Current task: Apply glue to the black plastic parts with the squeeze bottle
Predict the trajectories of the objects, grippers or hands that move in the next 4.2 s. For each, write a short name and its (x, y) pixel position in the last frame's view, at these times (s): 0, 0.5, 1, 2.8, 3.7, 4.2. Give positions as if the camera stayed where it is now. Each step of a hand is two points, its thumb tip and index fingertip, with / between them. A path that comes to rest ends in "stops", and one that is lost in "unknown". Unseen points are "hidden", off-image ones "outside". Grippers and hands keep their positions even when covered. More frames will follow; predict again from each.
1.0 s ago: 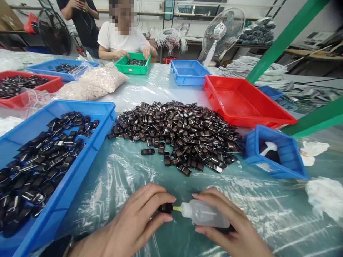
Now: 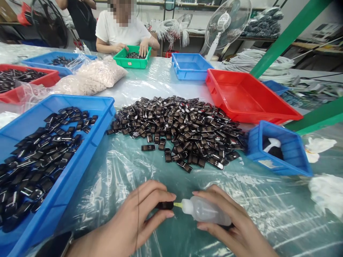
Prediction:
translucent squeeze glue bottle: (207, 211) (208, 209) (209, 209) (214, 175) stops
black plastic part: (165, 205) (163, 200) (167, 207) (155, 180) (162, 201) (163, 207)
left hand: (171, 210)/(176, 200) (168, 206)/(174, 189) (167, 214)/(174, 207) (151, 182)/(160, 184) (162, 204)/(172, 205) (164, 209)/(171, 211)
right hand: (197, 218)/(192, 197) (198, 214)/(193, 194) (203, 214)/(193, 195) (222, 192)/(238, 181) (172, 196)/(172, 202) (169, 208)/(171, 198)

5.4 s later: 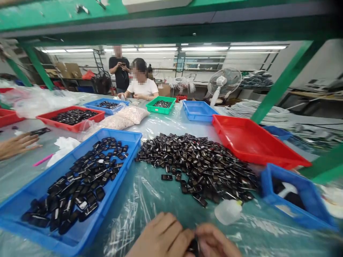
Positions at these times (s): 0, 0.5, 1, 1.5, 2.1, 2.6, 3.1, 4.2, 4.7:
translucent squeeze glue bottle: (228, 212) (228, 212) (228, 212) (233, 231) (231, 236) (230, 238) (228, 240) (228, 241) (228, 238)
black plastic part: (167, 177) (167, 177) (175, 198) (174, 222) (182, 210) (184, 215) (186, 222) stops
left hand: (192, 251)/(190, 232) (174, 198)/(181, 179) (175, 199)/(179, 204) (187, 218)/(176, 232) (185, 214)/(190, 208) (186, 220)/(192, 214) (188, 226)/(194, 222) (187, 227)/(197, 217) (184, 223)/(195, 214)

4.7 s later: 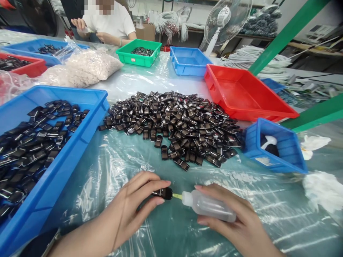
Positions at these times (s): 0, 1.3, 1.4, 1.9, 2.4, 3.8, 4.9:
translucent squeeze glue bottle: (210, 206) (209, 206) (211, 203) (215, 173) stops
black plastic part: (163, 193) (163, 195) (160, 189) (151, 172) (146, 170) (158, 187) hidden
left hand: (159, 195)/(173, 184) (160, 197)/(172, 188) (157, 189)/(168, 180) (152, 175)/(157, 167) (148, 172)/(152, 164) (155, 189)/(167, 182) (114, 162)/(108, 131)
right hand: (196, 212)/(195, 190) (196, 213)/(195, 190) (199, 209)/(197, 185) (208, 175)/(215, 167) (161, 203)/(157, 191) (167, 183)/(168, 190) unknown

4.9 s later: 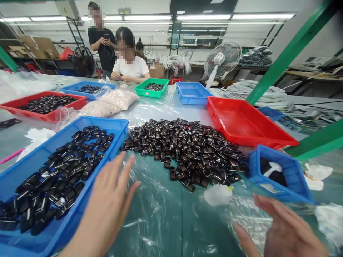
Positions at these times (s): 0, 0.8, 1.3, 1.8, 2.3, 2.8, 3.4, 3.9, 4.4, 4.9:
translucent squeeze glue bottle: (218, 195) (218, 201) (217, 204) (218, 205) (217, 205) (211, 206) (212, 207) (213, 211) (214, 214) (215, 218)
black plastic part: hidden hidden hidden hidden hidden (173, 199) (178, 211) (174, 215) (170, 220) (165, 225)
left hand: (136, 178)/(133, 153) (158, 144)/(155, 137) (145, 153)/(142, 144) (145, 176)/(132, 156) (167, 201)/(167, 172) (171, 204)/(176, 195) (166, 212)/(179, 205) (178, 227)/(180, 215) (172, 219)/(171, 228) (183, 227)/(170, 233)

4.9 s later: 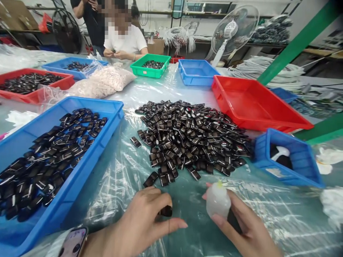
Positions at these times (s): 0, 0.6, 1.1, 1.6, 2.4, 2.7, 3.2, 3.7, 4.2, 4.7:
translucent squeeze glue bottle: (218, 202) (217, 208) (216, 211) (220, 213) (223, 216) (223, 216) (223, 215) (220, 218) (222, 214) (221, 214)
black plastic part: (166, 211) (167, 185) (171, 191) (175, 200) (176, 205) (176, 205) (175, 205) (171, 211) (175, 205) (175, 207)
left hand: (186, 214)/(170, 217) (165, 187)/(175, 178) (166, 194)/(178, 184) (171, 203)/(182, 193) (174, 208)/(183, 196) (174, 209)/(182, 197) (175, 210)/(181, 197) (163, 204)/(181, 194) (175, 211)/(180, 204) (175, 213)/(182, 203)
right hand: (212, 210)/(207, 188) (214, 216)/(208, 193) (213, 216)/(206, 196) (222, 221)/(211, 199) (227, 230)/(214, 207) (225, 225)/(212, 204) (227, 226)/(213, 204) (222, 231)/(211, 209) (224, 227)/(213, 202) (224, 227)/(212, 205)

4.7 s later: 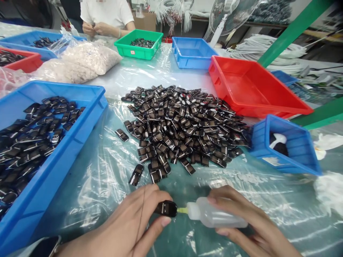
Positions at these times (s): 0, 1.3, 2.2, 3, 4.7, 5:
translucent squeeze glue bottle: (217, 213) (214, 212) (212, 179) (212, 179) hidden (210, 186)
black plastic part: (166, 208) (163, 204) (149, 179) (158, 188) hidden hidden
black plastic part: (136, 175) (136, 175) (136, 175) (136, 175) (143, 182) (141, 190)
left hand: (165, 215)/(174, 203) (161, 213)/(169, 199) (150, 182)/(155, 174) (156, 191)/(163, 190) (146, 179)/(150, 175) (150, 183)/(155, 189)
right hand: (218, 224)/(207, 203) (213, 220)/(205, 201) (206, 217)/(203, 220) (175, 194)/(173, 200) unknown

